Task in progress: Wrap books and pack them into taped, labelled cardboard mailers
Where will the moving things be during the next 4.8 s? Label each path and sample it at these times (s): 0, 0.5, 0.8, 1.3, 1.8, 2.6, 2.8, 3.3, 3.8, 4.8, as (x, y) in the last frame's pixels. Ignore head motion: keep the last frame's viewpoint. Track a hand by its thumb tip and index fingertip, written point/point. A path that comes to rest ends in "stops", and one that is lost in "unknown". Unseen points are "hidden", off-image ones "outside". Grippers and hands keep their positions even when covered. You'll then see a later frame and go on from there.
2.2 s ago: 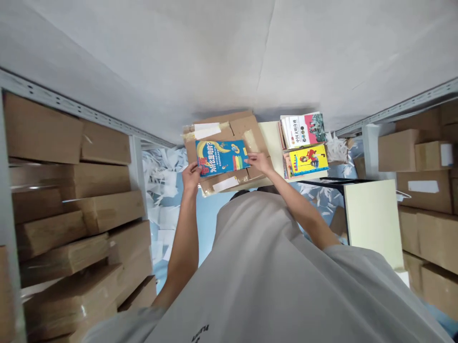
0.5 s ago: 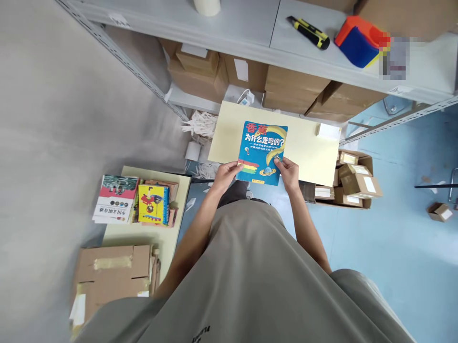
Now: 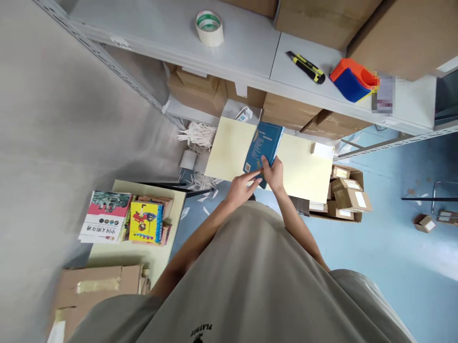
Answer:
blue children's book: (263, 152) (266, 145) (254, 136) (265, 147) (264, 140) (263, 141) (262, 140) (259, 137) (260, 132) (254, 157)
left hand: (262, 177)/(260, 169) (249, 154)/(250, 155) (251, 149)/(251, 151) (245, 151)/(243, 148) (249, 149)/(246, 153) (239, 144)/(237, 146) (244, 143)/(239, 142) (231, 132)/(230, 134) (230, 138)/(225, 123) (229, 150)/(230, 148)
right hand: (258, 154)/(259, 159) (276, 148)/(271, 149) (266, 143)/(270, 135) (278, 150)/(273, 149) (281, 143)/(278, 139) (278, 147)/(273, 145) (277, 144)/(273, 143) (275, 145)/(279, 145) (288, 141)/(293, 126) (283, 157)/(280, 155)

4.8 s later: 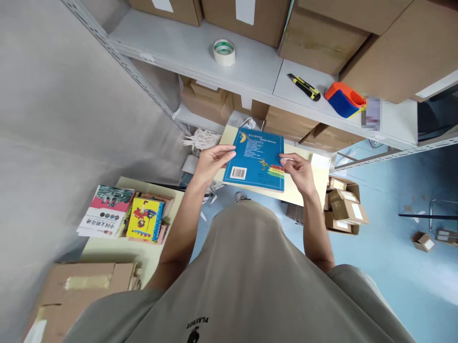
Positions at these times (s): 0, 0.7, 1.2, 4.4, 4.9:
blue children's book: (255, 159) (265, 176) (274, 188) hidden hidden
left hand: (234, 150)/(234, 150) (260, 195)/(257, 192) (260, 191)/(257, 188) unknown
right hand: (281, 159)/(278, 159) (267, 189)/(260, 179) (293, 192)/(284, 182) (229, 167)/(231, 165) (222, 166)/(223, 166)

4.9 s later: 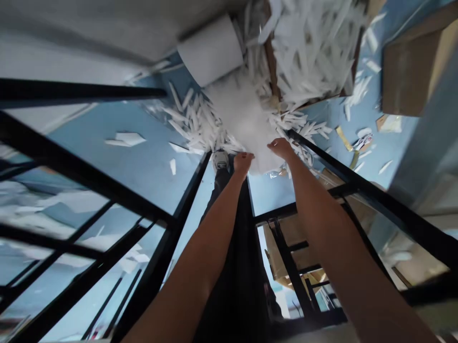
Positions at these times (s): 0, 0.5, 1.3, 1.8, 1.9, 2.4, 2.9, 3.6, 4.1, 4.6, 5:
blue children's book: hidden (399, 318) (399, 318) (399, 318) (399, 318) (399, 318) (399, 318) (399, 318) (372, 286) outside outside
white foam wrapping sheet: (245, 122) hidden hidden hidden hidden outside outside outside outside outside outside
right hand: (268, 146)/(269, 148) (310, 174)/(331, 194) unknown

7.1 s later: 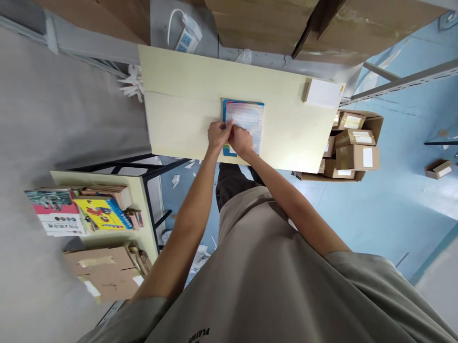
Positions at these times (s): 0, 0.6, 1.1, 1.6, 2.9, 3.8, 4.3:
blue children's book: (244, 127) (245, 128) (246, 130) (244, 126) (210, 123) (209, 129) (199, 127)
white foam wrapping sheet: (245, 126) (230, 123) (216, 119) (190, 124) (120, 124) (130, 98) (16, 58)
left hand: (231, 119)/(228, 127) (233, 126)/(231, 127) (231, 127)/(227, 127) (254, 157)/(252, 143) (202, 145)/(203, 144) (186, 133)/(190, 123) (181, 114)/(184, 105)
right hand: (230, 134)/(228, 134) (259, 131)/(264, 130) (257, 132)/(262, 133) unknown

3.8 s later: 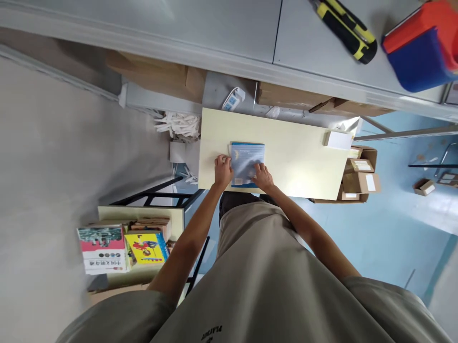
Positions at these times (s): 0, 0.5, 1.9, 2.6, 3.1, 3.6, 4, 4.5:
yellow and black utility knife: (346, 27) (346, 27) (276, 164) (235, 151) (231, 153) (231, 159) (229, 174) (236, 190)
left hand: (229, 169)/(233, 161) (233, 156)/(235, 149) (237, 154)/(236, 151) (223, 159)/(231, 149) (224, 159)/(231, 147) (224, 158)/(231, 148) (227, 158)/(232, 147) (223, 158)/(229, 146)
right hand: (253, 178)/(252, 167) (258, 162)/(260, 149) (278, 169)/(277, 163) (234, 158)/(238, 149) (230, 159)/(234, 150) (231, 166)/(233, 156) (234, 183)/(232, 172) (239, 197)/(238, 187)

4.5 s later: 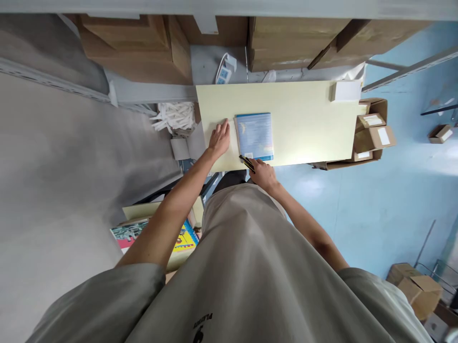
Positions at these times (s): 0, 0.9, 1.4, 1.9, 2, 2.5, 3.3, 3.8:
blue children's book: (254, 136) (254, 136) (254, 136) (254, 135) (261, 135) (274, 135) (336, 108) (341, 111)
white foam wrapping sheet: (254, 136) (269, 134) (269, 134) (258, 134) (264, 134) (278, 135) (355, 108) (367, 110)
yellow and black utility knife: (248, 164) outside outside outside stops
left hand: (228, 136)/(230, 122) (325, 26)/(331, 30) (239, 122)/(241, 115) (246, 143)/(239, 137) (251, 142)/(244, 136) (268, 138)/(260, 133) (307, 101)/(309, 108) (336, 109)/(313, 111)
right hand: (252, 169)/(249, 161) outside outside (269, 137)/(266, 134) (272, 135)/(271, 132) (278, 133)/(282, 132) (359, 115)/(344, 110) (359, 114)/(340, 108)

